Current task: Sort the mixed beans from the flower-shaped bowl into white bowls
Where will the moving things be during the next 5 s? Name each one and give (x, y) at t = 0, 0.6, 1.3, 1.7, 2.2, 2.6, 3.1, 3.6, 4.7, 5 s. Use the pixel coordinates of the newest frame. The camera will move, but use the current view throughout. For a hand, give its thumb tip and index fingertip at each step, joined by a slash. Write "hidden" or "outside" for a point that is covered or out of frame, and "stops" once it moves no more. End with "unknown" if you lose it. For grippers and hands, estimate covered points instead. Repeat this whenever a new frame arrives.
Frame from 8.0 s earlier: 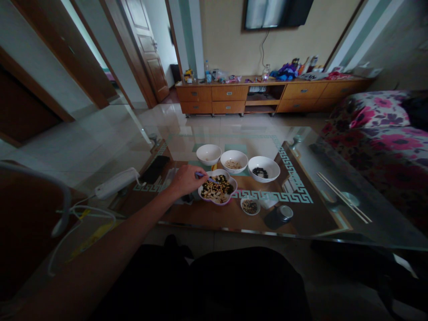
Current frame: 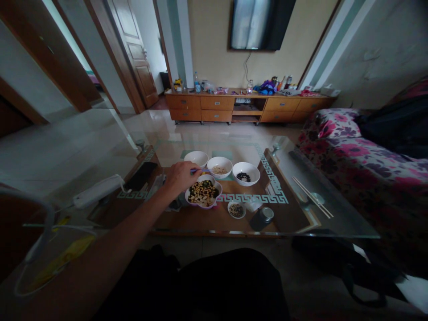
small purple spoon: (198, 171) (180, 169) (182, 178) (187, 182) (184, 184) (185, 184) (185, 184) (182, 180) (186, 183) (185, 182)
left hand: (199, 171)/(199, 170) (181, 170)/(182, 169) (183, 179)/(185, 179) (188, 183)/(190, 182) (185, 185)/(188, 185) (185, 187)/(188, 186) (184, 185)/(187, 185) (181, 181)/(183, 181) (184, 184)/(186, 184) (185, 184)/(187, 184)

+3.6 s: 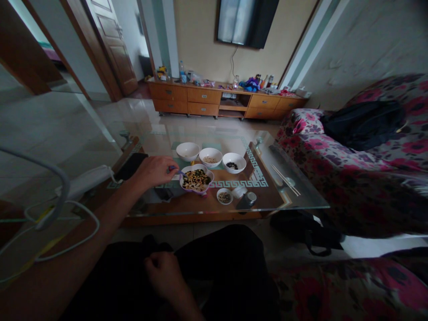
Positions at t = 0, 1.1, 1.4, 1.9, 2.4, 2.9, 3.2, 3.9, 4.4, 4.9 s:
small purple spoon: (175, 169) (179, 172) (179, 171) (179, 171) (180, 170) (195, 155) (190, 159) (182, 170) (188, 176) (185, 178)
left hand: (175, 170)/(177, 170) (177, 173)/(179, 173) (178, 173)/(180, 173) (179, 173)/(180, 173) (181, 172)/(182, 172) (195, 155)/(195, 154) (190, 159)/(190, 158) (185, 173)/(186, 172) (188, 177)/(191, 177) (186, 180)/(189, 180)
right hand: (148, 263)/(150, 274) (149, 261)/(152, 273) (149, 262)/(152, 274) (150, 261)/(151, 274) (150, 261)/(151, 274) (166, 248)/(159, 259) (166, 248)/(160, 260) (153, 248)/(152, 255) (157, 267)/(157, 255) (155, 271)/(153, 256)

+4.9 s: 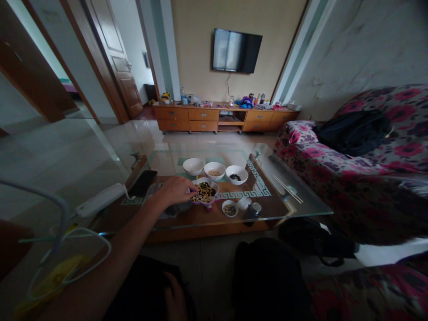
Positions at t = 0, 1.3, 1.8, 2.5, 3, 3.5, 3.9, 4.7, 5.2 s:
small purple spoon: (193, 191) (196, 184) (199, 188) (198, 188) (196, 185) (203, 173) (191, 178) (194, 189) (196, 188)
left hand: (194, 193)/(197, 193) (198, 186)/(198, 186) (200, 189)/(200, 188) (199, 188)/(199, 189) (199, 185)/(199, 187) (205, 171)/(204, 171) (192, 178)/(192, 179) (195, 190)/(197, 191) (197, 189)/(198, 189)
right hand: (166, 290)/(163, 274) (158, 299)/(160, 276) (158, 299)/(159, 276) (157, 300)/(160, 277) (158, 301)/(160, 277) (172, 285)/(169, 270) (161, 298)/(162, 276) (158, 303)/(159, 278) (158, 304)/(159, 278)

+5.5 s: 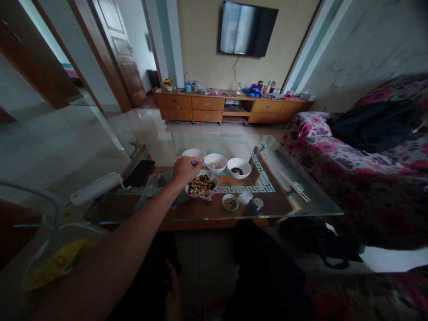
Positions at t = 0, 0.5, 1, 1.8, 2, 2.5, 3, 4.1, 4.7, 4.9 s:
small purple spoon: (199, 163) (194, 163) (185, 177) (192, 182) (193, 183) (192, 183) (192, 182) (194, 180) (198, 182) (198, 183)
left hand: (200, 162)/(200, 162) (195, 163)/(195, 162) (187, 179)/(187, 179) (193, 184)/(195, 185) (193, 185)/(195, 186) (194, 185)/(195, 186) (194, 185)/(193, 186) (196, 182)/(199, 182) (196, 184)/(201, 184) (195, 185)/(201, 185)
right hand: (162, 280)/(164, 262) (162, 280)/(163, 261) (150, 293)/(153, 268) (150, 294)/(154, 268) (151, 293)/(154, 268) (151, 294)/(154, 268) (152, 294)/(155, 268) (153, 292)/(157, 266) stops

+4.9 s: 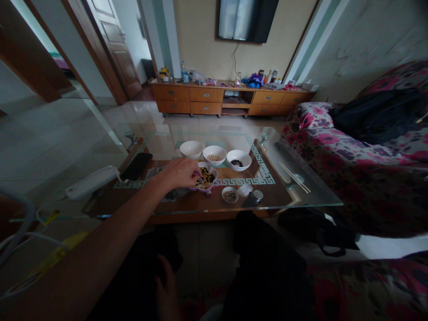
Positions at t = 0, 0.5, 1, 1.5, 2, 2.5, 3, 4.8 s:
small purple spoon: (197, 176) (197, 158) (192, 167) (192, 170) (192, 172) (191, 172) (191, 160) (184, 173)
left hand: (194, 178)/(200, 177) (199, 158)/(198, 160) (194, 170)/(193, 171) (194, 173)/(194, 174) (192, 174)/(191, 176) (191, 176)/(191, 176) (195, 162)/(194, 163) (185, 173)/(188, 174)

